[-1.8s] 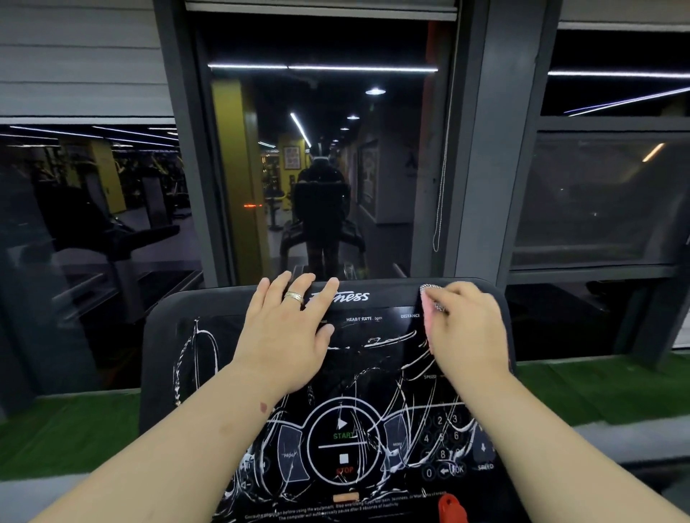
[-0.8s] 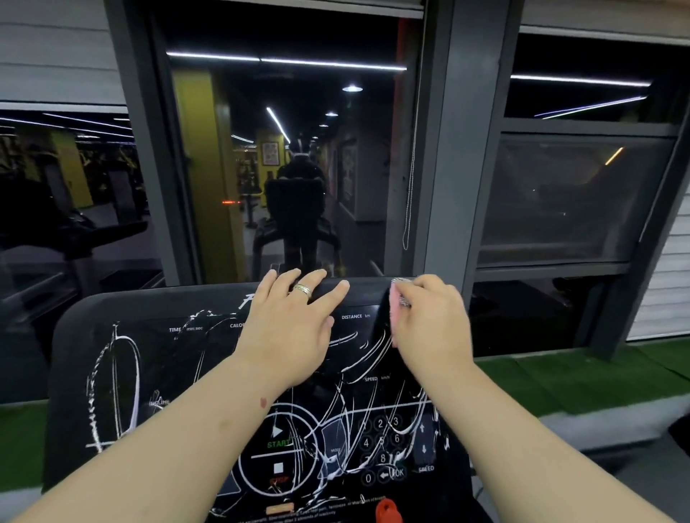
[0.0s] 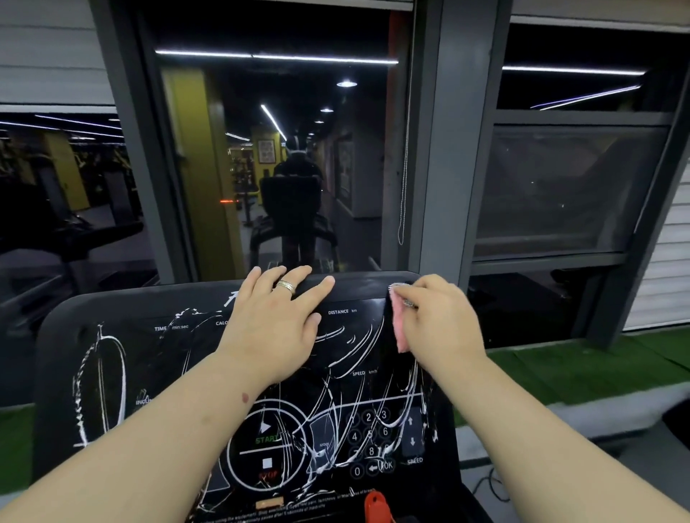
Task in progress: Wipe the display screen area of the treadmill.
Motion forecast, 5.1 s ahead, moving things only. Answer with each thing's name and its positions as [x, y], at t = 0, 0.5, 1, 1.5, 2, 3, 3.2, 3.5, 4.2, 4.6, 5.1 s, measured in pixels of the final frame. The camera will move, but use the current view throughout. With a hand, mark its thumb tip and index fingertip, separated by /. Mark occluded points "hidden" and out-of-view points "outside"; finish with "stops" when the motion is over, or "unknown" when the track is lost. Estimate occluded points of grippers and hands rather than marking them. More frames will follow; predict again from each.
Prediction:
pink cloth with striped edge: [399, 313] [392, 305] [392, 292] [348, 295] [286, 300] [223, 320] [231, 319] [224, 328] [256, 315] [251, 315] [237, 313]
left hand: [315, 312]/[326, 277] [315, 313]/[326, 277] [316, 312]/[326, 276] [299, 305]/[316, 269] [183, 309]/[204, 274] [181, 347]/[173, 276] [183, 349]/[173, 277] stops
right hand: [405, 292]/[405, 327] [390, 307]/[391, 312] [408, 317]/[387, 291] [368, 315]/[344, 291] [302, 323]/[290, 306] [239, 345]/[212, 325] [255, 348]/[228, 324] [247, 354]/[218, 329] [275, 347]/[246, 314] [267, 354]/[246, 313] [256, 350]/[227, 312]

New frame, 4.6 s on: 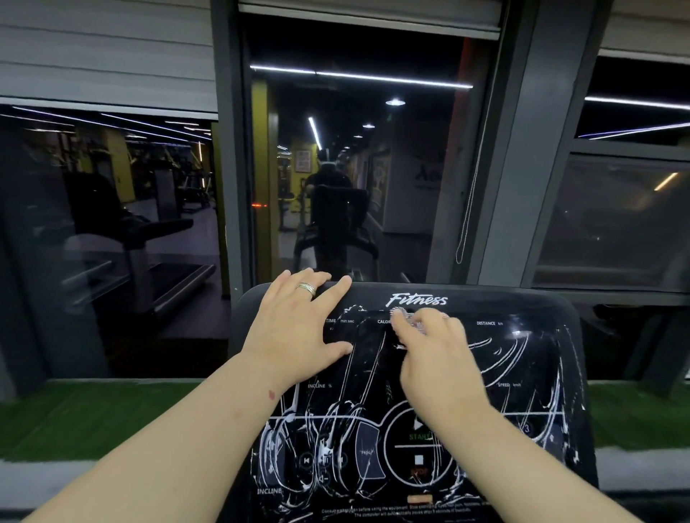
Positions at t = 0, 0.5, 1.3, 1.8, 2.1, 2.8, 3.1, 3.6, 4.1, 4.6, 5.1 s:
pink cloth with striped edge: [408, 317] [395, 314] [374, 328] [390, 307] [389, 317] [390, 313] [397, 305] [372, 308] [385, 298] [373, 313] [359, 316]
left hand: [356, 344]/[346, 272] [357, 344]/[347, 272] [337, 348]/[322, 265] stops
right hand: [425, 356]/[402, 315] [413, 351]/[387, 312] [385, 364]/[356, 325] [395, 336]/[368, 310] [396, 346]/[366, 317] [404, 344]/[376, 307] [410, 335]/[380, 302] [375, 345]/[353, 308] [395, 332]/[370, 298] [382, 341]/[354, 313] [359, 348]/[336, 314]

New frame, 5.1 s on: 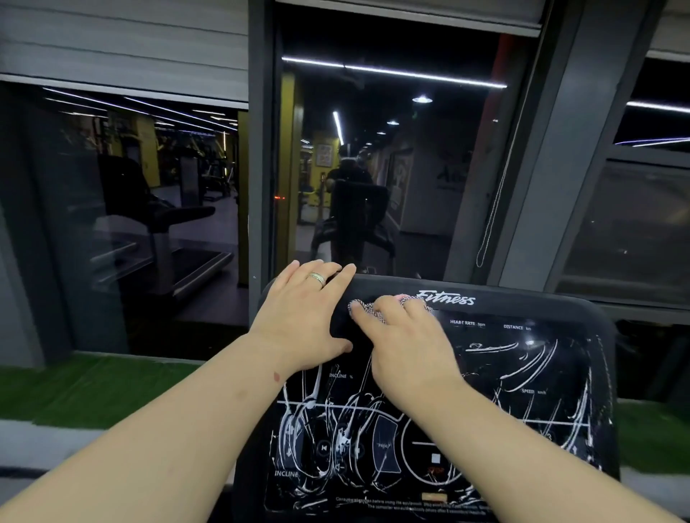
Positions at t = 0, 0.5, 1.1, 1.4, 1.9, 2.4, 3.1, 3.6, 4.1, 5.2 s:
pink cloth with striped edge: [384, 310] [401, 313] [402, 311] [400, 307] [388, 317] [369, 307] [379, 295] [406, 331] [407, 359] [453, 342]
left hand: [357, 340]/[350, 258] [358, 340]/[353, 257] [359, 339]/[352, 256] [359, 339]/[352, 256] [357, 339]/[351, 257] [357, 342]/[349, 259] [357, 340]/[350, 256] [358, 338]/[354, 258] [365, 335]/[357, 260] [410, 328]/[398, 259]
right hand: [383, 341]/[361, 306] [414, 347]/[384, 312] [418, 342]/[387, 311] [412, 316]/[398, 319] [394, 327]/[390, 321] [375, 312]/[368, 307] [385, 308]/[374, 298] [416, 345]/[404, 339] [413, 391]/[400, 377] [462, 363]/[452, 351]

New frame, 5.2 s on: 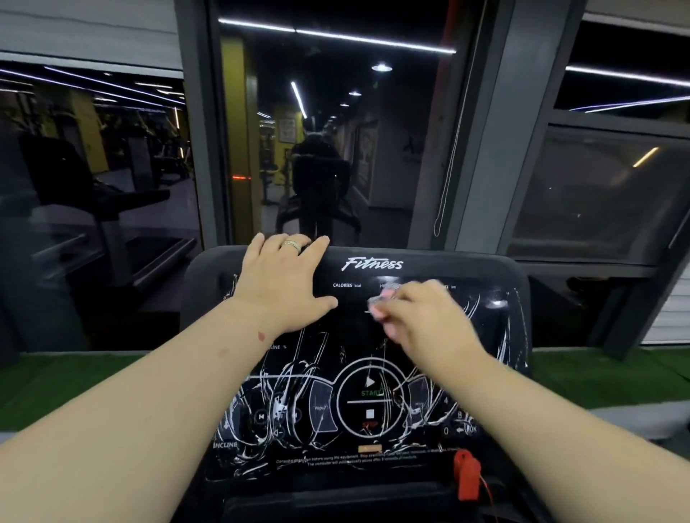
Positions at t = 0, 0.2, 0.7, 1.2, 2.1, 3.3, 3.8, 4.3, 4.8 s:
pink cloth with striped edge: [384, 305] [390, 276] [379, 256] [364, 251] [435, 269] [377, 300] [384, 312] [404, 291] [408, 299]
left hand: [340, 295]/[325, 229] [341, 298]/[325, 233] [341, 301]/[320, 236] [341, 299]/[320, 234] [342, 297]/[327, 231] [345, 301]/[339, 230] stops
right hand: [392, 324]/[382, 313] [397, 289]/[385, 285] [391, 270]/[381, 272] [370, 266]/[362, 264] [445, 282]/[435, 269] [390, 322]/[371, 311] [393, 336]/[378, 326] [412, 313]/[397, 300] [420, 317]/[403, 307]

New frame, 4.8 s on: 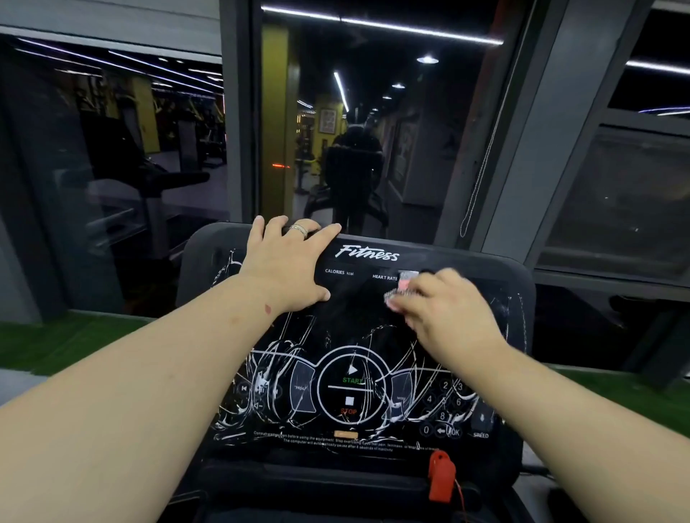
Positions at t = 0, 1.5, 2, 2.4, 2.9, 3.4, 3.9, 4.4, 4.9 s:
pink cloth with striped edge: [401, 292] [429, 281] [401, 287] [427, 285] [416, 316] [430, 309] [445, 292] [429, 319] [446, 300]
left hand: [337, 288]/[337, 216] [376, 304]/[377, 223] [375, 304]/[378, 223] [376, 302]/[378, 221] [375, 303]/[378, 222] [376, 302]/[377, 221] [392, 302]/[400, 226] [388, 299]/[410, 228] [387, 297]/[410, 229]
right hand: [412, 312]/[395, 300] [436, 309]/[423, 292] [409, 312]/[395, 301] [433, 313]/[420, 295] [430, 343]/[414, 329] [438, 337]/[422, 322] [453, 320]/[440, 304] [439, 347]/[422, 336] [450, 328]/[439, 315]

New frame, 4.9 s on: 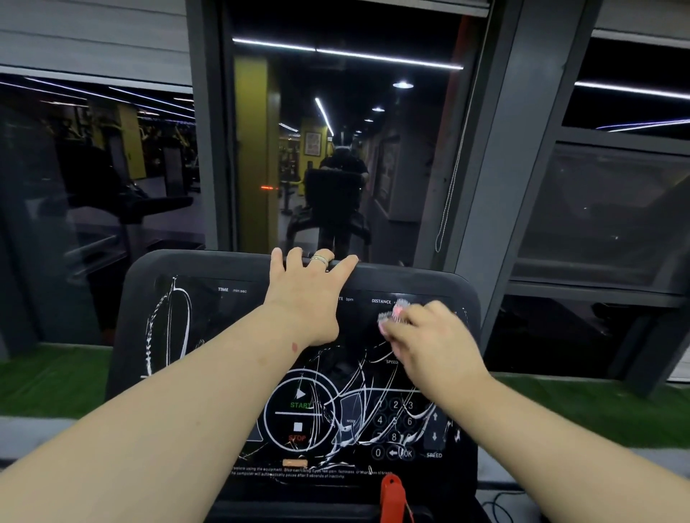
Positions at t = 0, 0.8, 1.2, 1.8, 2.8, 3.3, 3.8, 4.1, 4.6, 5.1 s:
pink cloth with striped edge: [394, 317] [410, 305] [400, 326] [408, 324] [410, 335] [430, 307] [422, 325] [420, 327] [426, 323] [433, 301]
left hand: [334, 317]/[353, 249] [353, 329]/[352, 250] [352, 330]/[352, 250] [350, 327]/[352, 250] [375, 327]/[378, 256] [371, 323]/[377, 257] [375, 327]/[376, 257] stops
right hand: [398, 345]/[387, 333] [414, 336]/[403, 320] [404, 356]/[393, 342] [411, 355]/[400, 341] [417, 366]/[403, 352] [435, 336]/[425, 320] [434, 351]/[418, 340] [433, 351]/[418, 342] [429, 355]/[419, 346] [440, 321]/[427, 313]

